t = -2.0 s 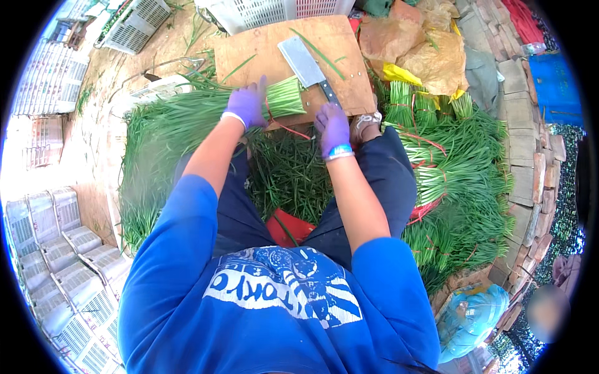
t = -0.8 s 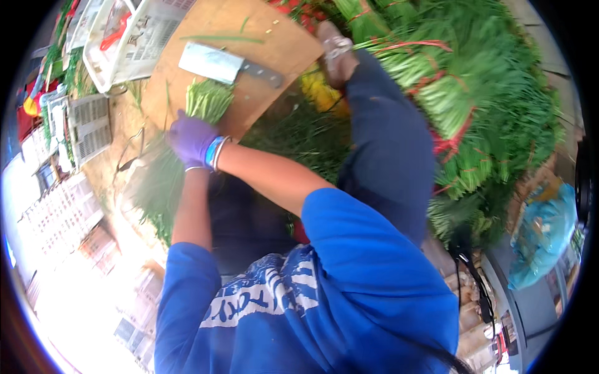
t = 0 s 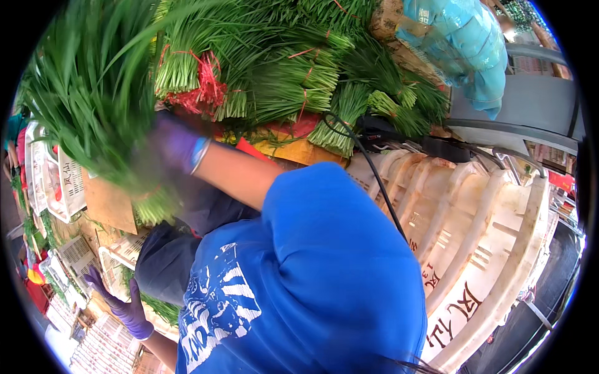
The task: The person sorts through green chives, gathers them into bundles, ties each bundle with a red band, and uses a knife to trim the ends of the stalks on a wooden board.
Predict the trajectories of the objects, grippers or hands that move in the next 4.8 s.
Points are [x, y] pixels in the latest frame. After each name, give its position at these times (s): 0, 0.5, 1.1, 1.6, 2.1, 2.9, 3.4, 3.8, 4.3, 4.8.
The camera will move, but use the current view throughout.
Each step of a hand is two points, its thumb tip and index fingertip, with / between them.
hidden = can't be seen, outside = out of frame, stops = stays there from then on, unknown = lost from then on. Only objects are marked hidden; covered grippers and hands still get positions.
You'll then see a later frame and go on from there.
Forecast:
chive bundle tied with red band: [108, 108] [409, 63] [379, 74] [379, 74] [379, 74] hidden hidden hidden hidden hidden
cleaver with black handle: [106, 164] [106, 164] [106, 164] [106, 164] [106, 164] [84, 143] [130, 192] [96, 169] [102, 168] [102, 168]
small pile of cut chive ends: hidden hidden hidden hidden hidden [112, 155] [151, 195] hidden hidden hidden
left hand: [129, 282]/[91, 277] [135, 257]/[113, 236] [153, 264]/[129, 244] [174, 277]/[155, 262] [156, 274]/[137, 267] [169, 272]/[153, 263] [162, 271]/[148, 265] [157, 269]/[145, 266] [213, 288]/[203, 307] [221, 291]/[202, 299]
right hand: [140, 140]/[123, 125] [422, 83]/[408, 55] [244, 64]/[244, 62] [246, 90]/[244, 92] [119, 139]/[116, 134] [101, 130]/[101, 121] [140, 178]/[141, 180] [109, 144]/[102, 147] [145, 175]/[141, 176] [147, 178]/[143, 179]

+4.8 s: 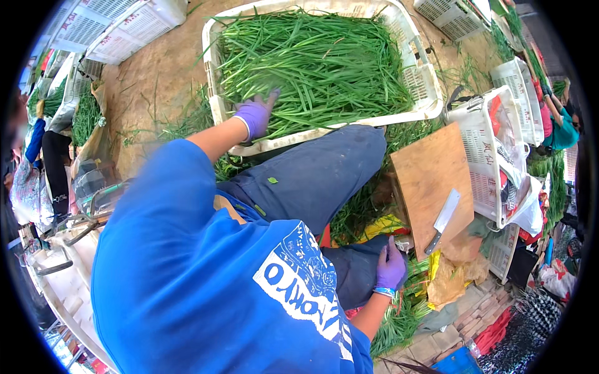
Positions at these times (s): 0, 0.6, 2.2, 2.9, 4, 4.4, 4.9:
loose bunch of green chives: hidden hidden [290, 101] [286, 98] [346, 139] [498, 246] [422, 201]
left hand: [260, 125]/[279, 90] [263, 121]/[279, 90] [259, 125]/[282, 94] [255, 111]/[267, 105] [279, 129]/[288, 107] [263, 95]/[274, 60] [338, 198]/[345, 199]
right hand: [389, 248]/[395, 238] [386, 258]/[393, 250] [385, 268]/[391, 260] [294, 131]/[273, 139] [368, 181]/[330, 155] [461, 274]/[459, 224] [402, 217]/[398, 207]

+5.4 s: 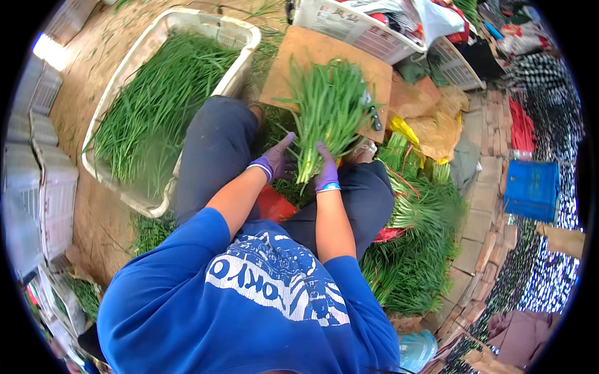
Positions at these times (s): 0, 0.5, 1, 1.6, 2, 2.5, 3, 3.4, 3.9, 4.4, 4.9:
loose bunch of green chives: [326, 110] [328, 67] [420, 16] [381, 50] [362, 51] [379, 127] [360, 199] [350, 192] [356, 210] [370, 192] [364, 211]
left hand: [291, 136]/[298, 149] [323, 127]/[330, 106] [398, 59]/outside [365, 75]/[359, 15] [402, 47]/[386, 31] [326, 183]/[335, 115] [296, 174]/[302, 168] [270, 119]/[274, 117] [323, 188]/[314, 143] [291, 116]/[304, 120] [326, 175]/[344, 178]
right hand: [318, 145]/[312, 141] [302, 137]/[317, 120] [393, 67]/[399, 55] [359, 86]/[362, 68] [334, 50]/[347, 33] [422, 59]/[415, 53] [430, 199]/[426, 191] [399, 223]/[397, 215] [401, 243]/[409, 232] [390, 227]/[388, 212] [380, 204]/[379, 192]

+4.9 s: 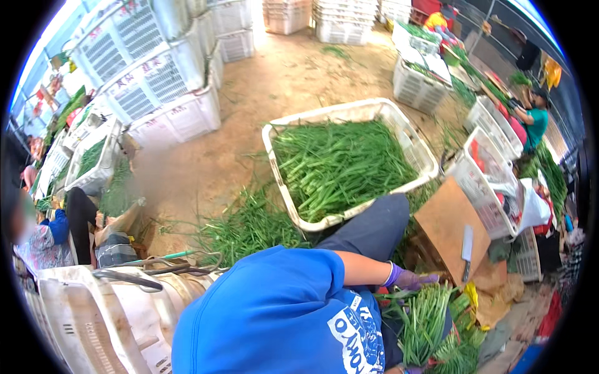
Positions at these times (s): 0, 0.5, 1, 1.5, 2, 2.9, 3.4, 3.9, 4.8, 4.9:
loose bunch of green chives: [424, 327] [419, 321] [419, 322] [419, 326] [413, 325] [463, 323] [470, 335] [460, 338] [427, 355] [429, 360]
left hand: [435, 279]/[437, 290] [408, 306]/[405, 303] [408, 298]/[407, 296] [417, 286]/[410, 293] [435, 229]/[443, 228] [474, 305]/[474, 305] [494, 296]/[490, 294] [498, 308]/[497, 307] [433, 327]/[446, 329] [440, 320]/[451, 323]
right hand: [430, 333]/[433, 324] [430, 330]/[434, 322] [430, 338]/[433, 332] [430, 345]/[434, 339] [446, 358]/[453, 349] [487, 339]/[494, 326] [492, 352]/[482, 340] [480, 334]/[489, 313] outside outside

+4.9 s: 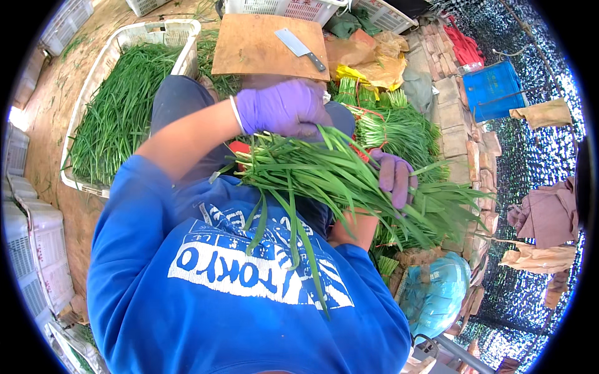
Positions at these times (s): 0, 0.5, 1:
loose bunch of green chives: [346, 182] [335, 187] [329, 189]
few stray chive leaves: [339, 145] [262, 105] [147, 67]
left hand: [313, 135]/[331, 128] [215, 74]/[226, 67] [93, 78]/[94, 66]
right hand: [404, 211]/[406, 208] [400, 214]/[398, 218] [402, 216]/[396, 224]

